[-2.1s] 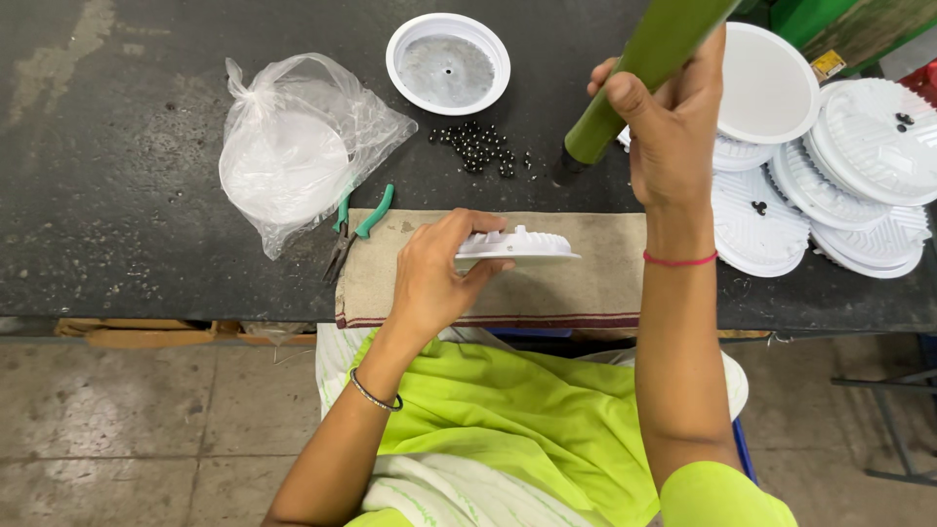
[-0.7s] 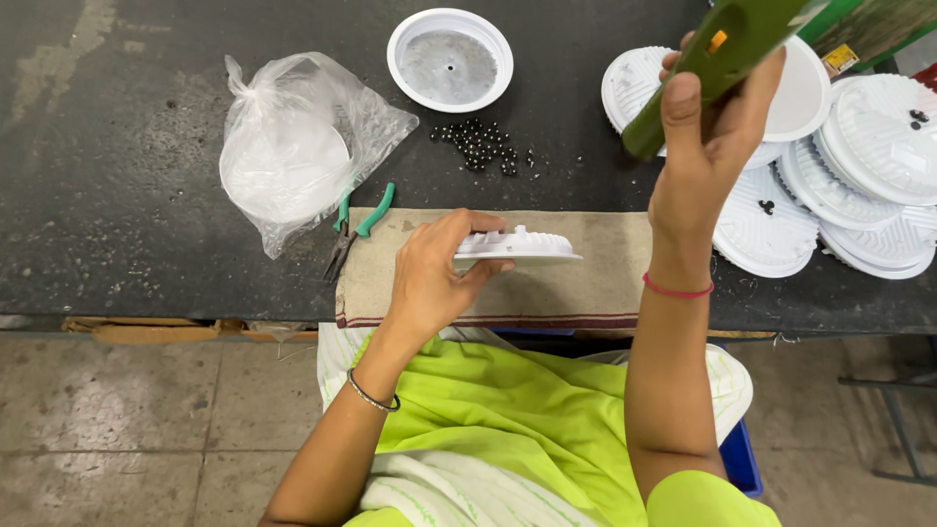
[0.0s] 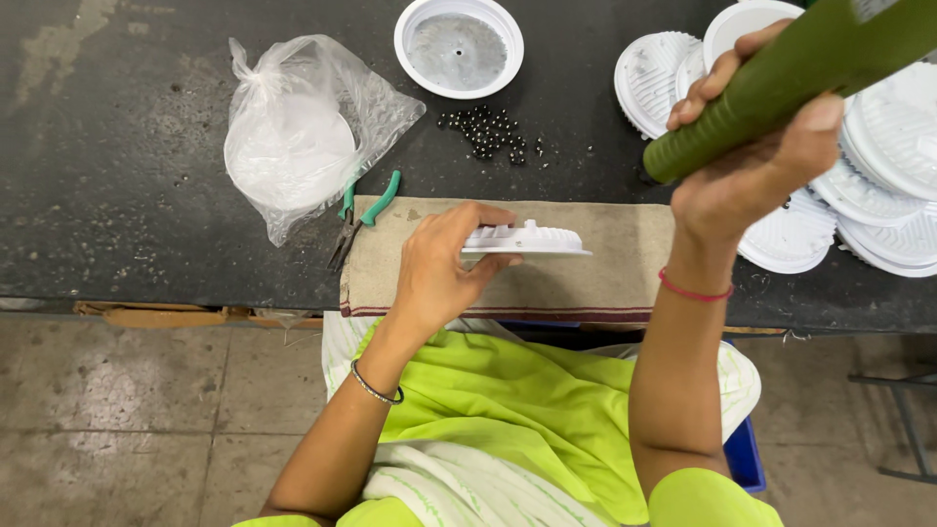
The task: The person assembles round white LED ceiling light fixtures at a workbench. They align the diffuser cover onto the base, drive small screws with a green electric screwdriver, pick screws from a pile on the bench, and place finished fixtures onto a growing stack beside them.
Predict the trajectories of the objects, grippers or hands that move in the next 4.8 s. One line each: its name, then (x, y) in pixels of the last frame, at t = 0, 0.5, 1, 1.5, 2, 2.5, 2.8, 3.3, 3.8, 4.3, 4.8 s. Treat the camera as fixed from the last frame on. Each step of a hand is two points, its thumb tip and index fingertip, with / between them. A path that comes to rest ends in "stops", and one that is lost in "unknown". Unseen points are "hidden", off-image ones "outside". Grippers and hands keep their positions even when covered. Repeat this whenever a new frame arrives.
green electric screwdriver: (798, 73) (785, 177) (795, 175) (785, 153) (793, 143) (695, 52) (728, 30) stops
round white light fixture with diffuser: (526, 242) (535, 250) (544, 249) (548, 242) (543, 244) (529, 235) (531, 246) (586, 270) (734, 155) (794, 59) (786, 72)
left hand: (513, 258)/(504, 224) (521, 265)/(517, 230) (533, 263)/(529, 229) (534, 253)/(530, 214) (528, 259)/(530, 220) (504, 250)/(491, 214) (478, 218)/(477, 203) (558, 242)/(554, 223) (647, 293)/(686, 254) (509, 285)/(525, 259) (505, 271)/(518, 248)
right hand: (840, 119)/(740, 76) (792, 174)/(738, 164) (794, 167)/(743, 161) (749, 135)/(726, 143) (734, 114)/(719, 134) (681, 44)/(677, 27) (680, 130)/(677, 108) (686, 283)/(650, 266) (827, 193)/(809, 177) (851, 69)/(840, 72) (837, 84)/(861, 105)

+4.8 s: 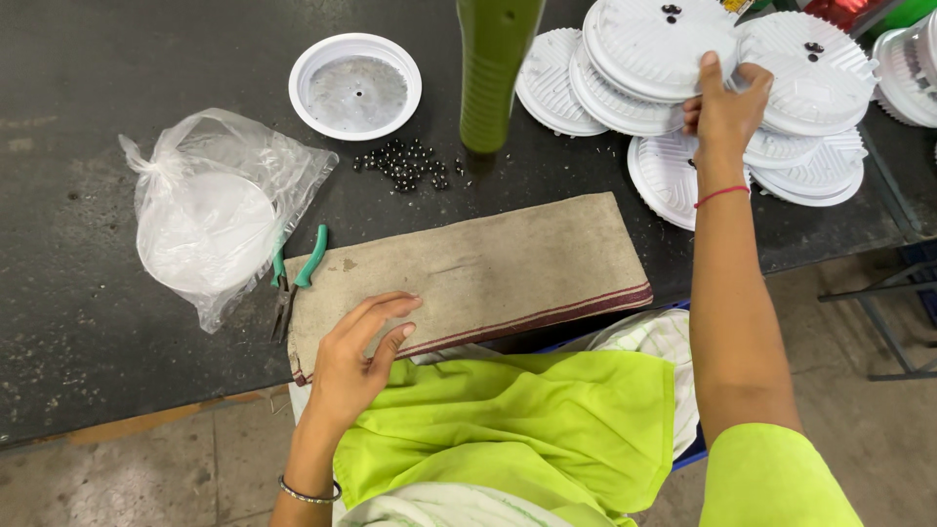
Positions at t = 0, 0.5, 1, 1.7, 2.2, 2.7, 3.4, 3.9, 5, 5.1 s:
green electric screwdriver: (498, 44) (498, 44) (498, 44) (498, 44) (498, 44) (498, 44) (420, 84) (444, 125) (426, 142) (418, 135)
round white light fixture with diffuser: (662, 41) (640, 20) stops
round white ribbed fixture base: (354, 86) (354, 86) (352, 62) (414, 264) (420, 256) (418, 252) (413, 245) (409, 242) (404, 244) (402, 240)
left hand: (407, 329)/(413, 301) (379, 192)/(374, 163) (347, 87)/(354, 61) (336, 276)/(347, 267) (351, 215)/(328, 191) (420, 316)/(350, 234) (424, 315)/(349, 230) (424, 309)/(344, 221) (416, 310)/(336, 225) (414, 307)/(334, 221)
right hand: (706, 45)/(737, 60) (616, 171)/(616, 166) (552, 219)/(548, 216) (498, 240)/(485, 227) (531, 265)/(533, 252) (478, 233)/(487, 210) (384, 94)/(400, 103) (408, 143)/(419, 153) (395, 149)/(410, 151) (389, 146)/(403, 148)

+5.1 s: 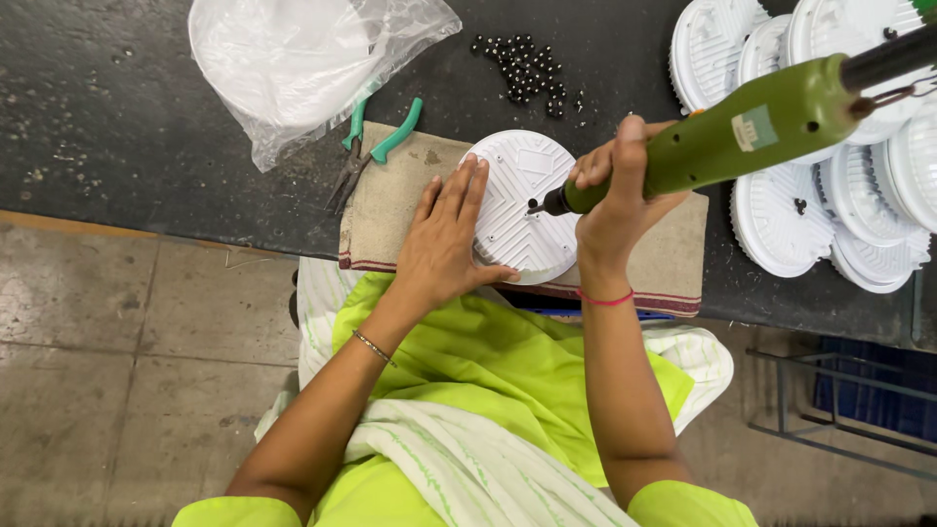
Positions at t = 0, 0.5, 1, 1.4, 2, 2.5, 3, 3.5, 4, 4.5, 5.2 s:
green electric screwdriver: (710, 146) (705, 131) (725, 130) (858, 180) (819, 224) (806, 227) (807, 236) (805, 227) (790, 164) (720, 147) (716, 145)
left hand: (514, 283)/(477, 159) (515, 265)/(478, 140) (517, 280)/(486, 161) (526, 105)/(525, 96) (525, 89)/(535, 76) (551, 198)/(551, 193) (544, 214)/(551, 209) (514, 217)/(550, 203) (502, 235)/(545, 203) (497, 234)/(538, 202) (503, 232)/(537, 200)
right hand: (633, 127)/(640, 133) (621, 105)/(635, 109) (658, 121)/(657, 139) (787, 167)/(786, 189) (767, 203)/(762, 230) (756, 205)/(757, 228) (761, 213)/(762, 240) (748, 206)/(750, 227) (714, 149)/(737, 156) (650, 123)/(656, 137) (641, 123)/(652, 133)

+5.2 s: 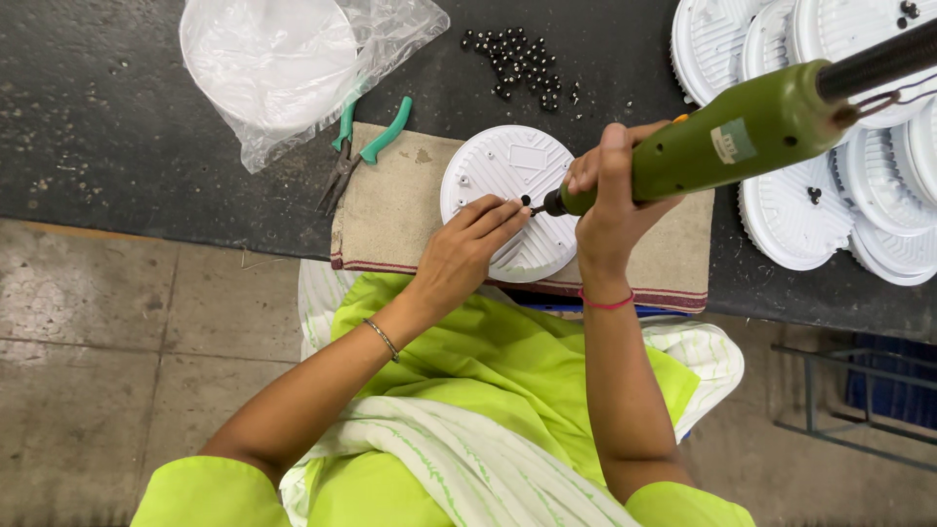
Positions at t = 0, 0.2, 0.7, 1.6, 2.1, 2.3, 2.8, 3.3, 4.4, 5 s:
green electric screwdriver: (703, 149) (700, 143) (732, 202) (615, 38) (668, 206) (758, 149) (791, 125) stops
round white ribbed fixture base: (517, 203) (517, 203) (517, 208) (512, 193) (509, 217) (512, 215) (468, 247) (474, 205) (523, 200) (520, 189)
small black clip with screws: (529, 212) (529, 213) (521, 212) (521, 212) (521, 212) (521, 212) (464, 243) hidden hidden hidden
left hand: (490, 240)/(522, 209) (490, 241)/(523, 208) (481, 239)/(509, 192) (514, 266)/(478, 144) (510, 278)/(474, 171) (483, 280)/(460, 243) (441, 292)/(446, 277) (418, 259)/(440, 247) (459, 183)/(462, 147) (368, 74)/(371, 53)
right hand: (616, 132)/(628, 142) (608, 128)/(618, 142) (627, 137)/(634, 154) (578, 109)/(591, 118) (602, 135)/(617, 136) (735, 168)/(643, 145) (612, 192)/(589, 199) (597, 189)/(585, 196) (578, 232)/(587, 215) (612, 223)/(613, 216)

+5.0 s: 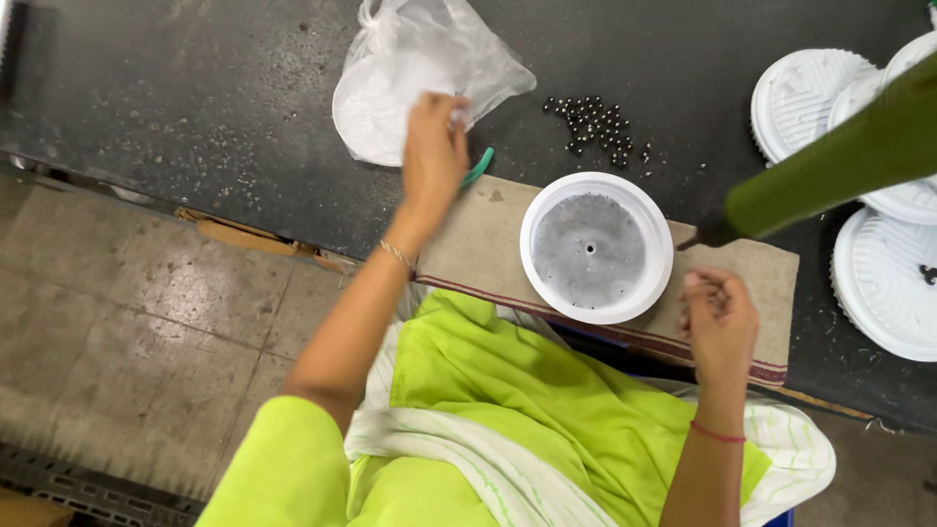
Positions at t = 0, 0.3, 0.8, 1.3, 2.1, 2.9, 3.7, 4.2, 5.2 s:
clear plastic bag: (422, 81) (418, 69) (423, 68) (384, 127) (607, 296) (846, 440) hidden hidden hidden
white translucent diffuser disc: (392, 110) (389, 104) (383, 96) (382, 125) (501, 367) (731, 355) (743, 353) (727, 332) (755, 370)
left hand: (460, 118)/(466, 102) (460, 87)/(439, 86) (428, 105)/(411, 105) (298, 109)/(318, 95) (545, 293)/(551, 288) (795, 311)/(795, 296) (773, 323)/(773, 309) (752, 320)/(749, 305) (791, 325)/(796, 308)
right hand: (688, 279)/(691, 273) (591, 304)/(588, 293) (508, 206)/(532, 145) (413, 177)/(443, 67) (628, 328)/(636, 281) (849, 438)/(862, 436) (825, 362)/(840, 357) (820, 353)/(831, 350) (842, 356)/(846, 353)

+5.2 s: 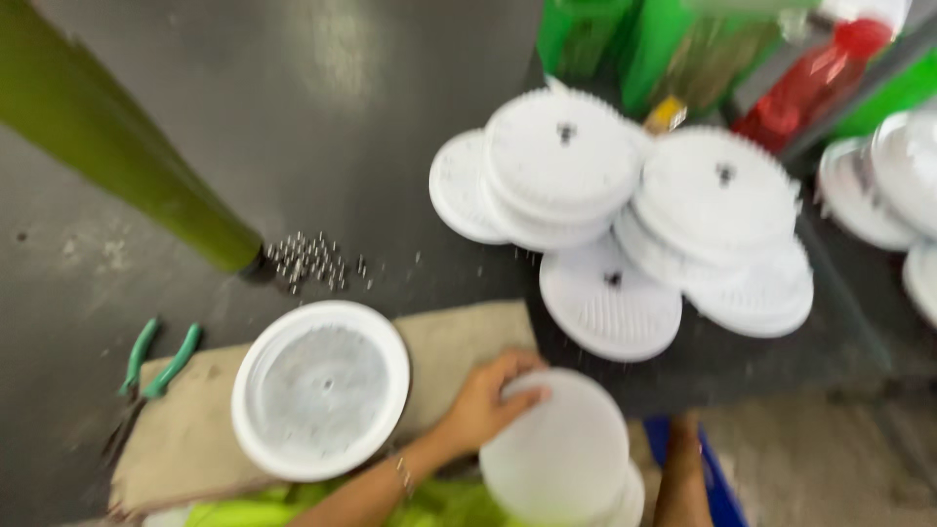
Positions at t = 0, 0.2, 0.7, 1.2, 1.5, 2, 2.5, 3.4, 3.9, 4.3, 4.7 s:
white translucent diffuser disc: (553, 446) (549, 459) (454, 523) outside outside (117, 512) (65, 466) outside outside outside outside
left hand: (544, 394)/(542, 373) (533, 402)/(532, 377) (414, 461)/(414, 417) (37, 509)/(97, 480) (63, 520)/(87, 477) (6, 502)/(36, 464) outside outside outside outside outside
right hand: (665, 363)/(667, 358) (667, 447)/(665, 439) outside/(545, 486) outside/(296, 513) (212, 526)/(230, 480) (146, 509)/(173, 462) (97, 467)/(123, 417) (248, 463)/(257, 436) (242, 466)/(234, 454) (258, 463)/(267, 450) (243, 469)/(257, 457)

